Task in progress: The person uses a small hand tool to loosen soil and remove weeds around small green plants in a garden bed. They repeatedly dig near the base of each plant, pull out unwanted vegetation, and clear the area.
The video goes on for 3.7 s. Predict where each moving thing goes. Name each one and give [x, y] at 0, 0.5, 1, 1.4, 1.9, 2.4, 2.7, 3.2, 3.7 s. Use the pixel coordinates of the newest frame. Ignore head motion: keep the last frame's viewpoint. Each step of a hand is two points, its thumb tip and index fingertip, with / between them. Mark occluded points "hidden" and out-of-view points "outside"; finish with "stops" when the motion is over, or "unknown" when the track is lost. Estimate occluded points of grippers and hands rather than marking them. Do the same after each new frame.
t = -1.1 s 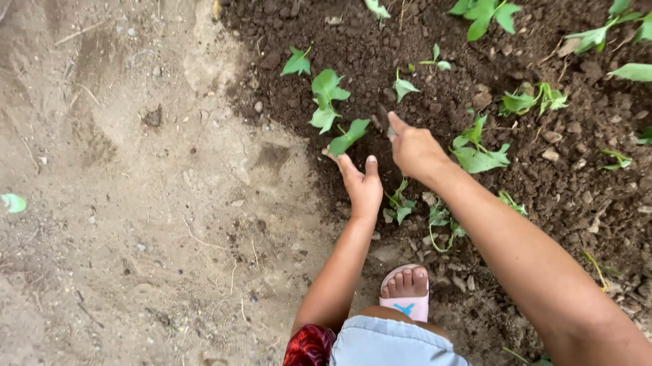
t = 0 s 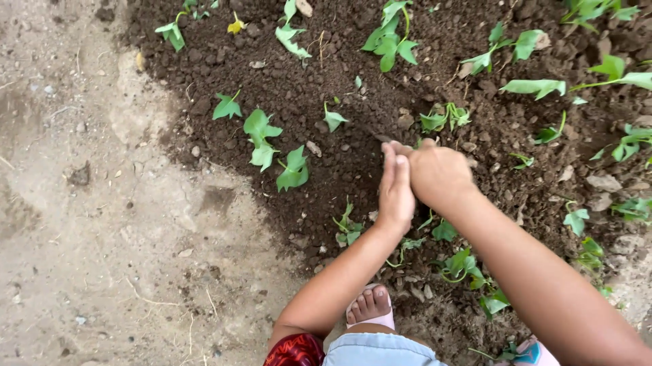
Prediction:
small metal digging knife: [385, 140] [401, 111] [469, 72] [626, 147] [538, 114] [495, 88] [494, 79] [537, 80] [612, 95]
left hand: [405, 156]/[389, 143] [462, 121]/[430, 110] [518, 102]/[489, 89] [505, 235]/[488, 198] [539, 233]/[500, 189] [554, 176]/[523, 155] [546, 162]/[521, 137] [533, 142]/[499, 128] [552, 131]/[519, 113]
right hand: [406, 166]/[398, 157] [450, 127]/[449, 131] [510, 108]/[491, 87] outside [575, 142]/[539, 114] [512, 113]/[492, 86] [507, 109]/[492, 79] [556, 113]/[540, 86] [638, 123]/[608, 92]

